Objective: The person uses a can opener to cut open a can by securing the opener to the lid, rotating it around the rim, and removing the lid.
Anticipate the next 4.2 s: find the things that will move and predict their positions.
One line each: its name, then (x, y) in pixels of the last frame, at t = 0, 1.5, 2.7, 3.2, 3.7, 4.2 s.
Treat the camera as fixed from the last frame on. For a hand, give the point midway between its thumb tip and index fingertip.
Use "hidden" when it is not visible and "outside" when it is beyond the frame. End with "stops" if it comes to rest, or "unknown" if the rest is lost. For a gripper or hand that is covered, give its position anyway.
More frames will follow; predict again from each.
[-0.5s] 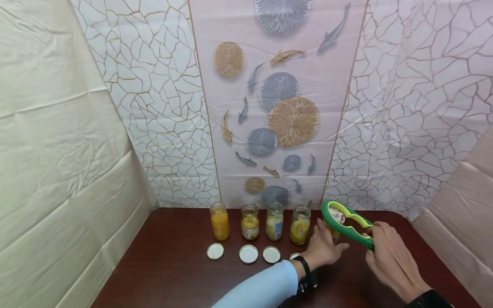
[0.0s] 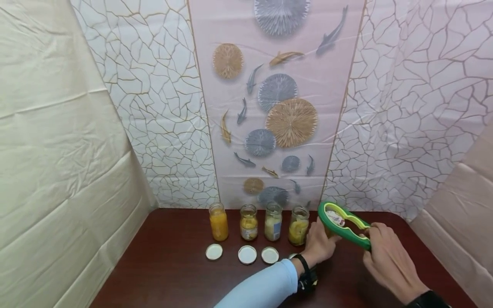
green and yellow jar opener: (346, 225) (332, 228) (328, 237) (329, 244) (334, 243) (349, 241)
wide glass jar of yellow food: (330, 230) (330, 246) (324, 255) (326, 266) (331, 265) (329, 260)
large white jar lid with printed top: (335, 217) (339, 229) (333, 238) (335, 245) (341, 243) (356, 243)
left hand: (338, 223) (340, 236) (334, 245) (334, 251) stops
right hand: (372, 240) (360, 241) (354, 244) (354, 248) (361, 249) (376, 252)

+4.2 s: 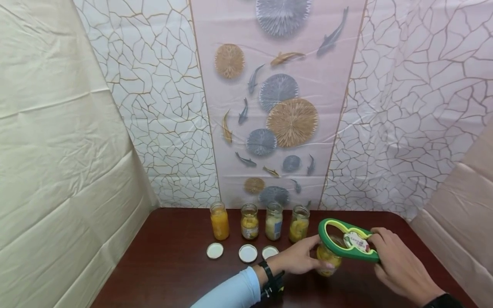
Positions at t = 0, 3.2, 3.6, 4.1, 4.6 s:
green and yellow jar opener: (350, 240) (346, 242) (343, 242) (336, 246) (317, 251)
wide glass jar of yellow food: (330, 258) (331, 227) stops
large white jar lid with printed top: (357, 242) (351, 245) (349, 245) (341, 247) (321, 252)
left hand: (337, 252) (346, 240) (335, 268) (316, 259) (317, 248)
right hand: (376, 250) (368, 253) (366, 253) (358, 256) (339, 263)

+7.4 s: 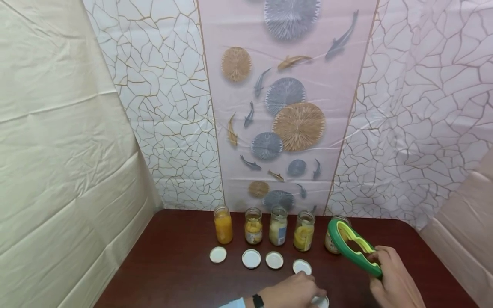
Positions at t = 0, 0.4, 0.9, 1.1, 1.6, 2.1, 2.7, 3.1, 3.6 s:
green and yellow jar opener: (356, 246) (360, 245) (359, 245) (360, 245) (364, 247) (364, 250) (366, 248) (372, 248) (387, 247)
large white jar lid with printed top: (320, 301) (323, 302) (325, 303) (331, 300) (340, 278) (340, 276) (335, 274) stops
left hand: (327, 301) outside outside (339, 304) (346, 283) (346, 279) (339, 276) (303, 287) (286, 280)
right hand: (374, 265) (376, 263) (375, 264) (375, 264) (379, 266) (379, 270) (381, 267) (388, 267) (401, 264)

